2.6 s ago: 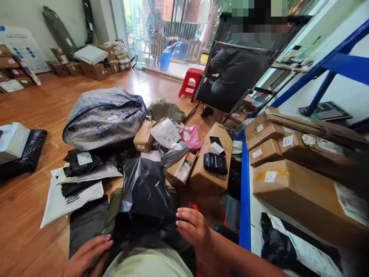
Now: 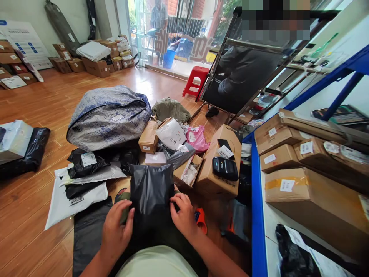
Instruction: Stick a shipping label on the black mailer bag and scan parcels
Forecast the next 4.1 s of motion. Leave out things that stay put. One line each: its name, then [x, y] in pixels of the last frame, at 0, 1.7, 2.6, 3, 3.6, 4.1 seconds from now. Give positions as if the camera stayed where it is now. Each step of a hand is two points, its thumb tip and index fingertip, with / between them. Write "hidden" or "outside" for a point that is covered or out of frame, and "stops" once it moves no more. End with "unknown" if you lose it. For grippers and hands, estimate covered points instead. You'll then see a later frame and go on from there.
black mailer bag: [152, 196] [127, 226] stops
white shipping label: [225, 152] [196, 148] [172, 196] [171, 196] [170, 195] [155, 203]
right hand: [173, 202]/[170, 202] [197, 145]/[196, 139] [174, 191]/[163, 182] [173, 192]/[162, 183] [173, 190]/[161, 183] [163, 191]/[156, 182]

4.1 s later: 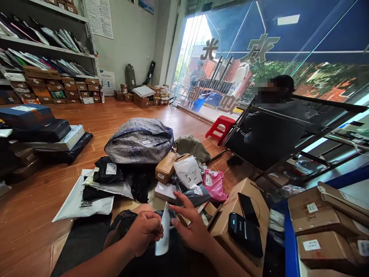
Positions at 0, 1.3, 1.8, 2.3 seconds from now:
white shipping label: [164, 229] [158, 236] stops
white label backing paper: hidden [146, 248] [122, 251] [71, 249]
left hand: [161, 226]/[159, 227] [130, 252]/[129, 258] [107, 245]/[108, 250] [69, 238]/[73, 238]
right hand: [174, 221]/[169, 209] [168, 228]/[173, 223] [171, 228]/[167, 227] [140, 265]/[139, 232]

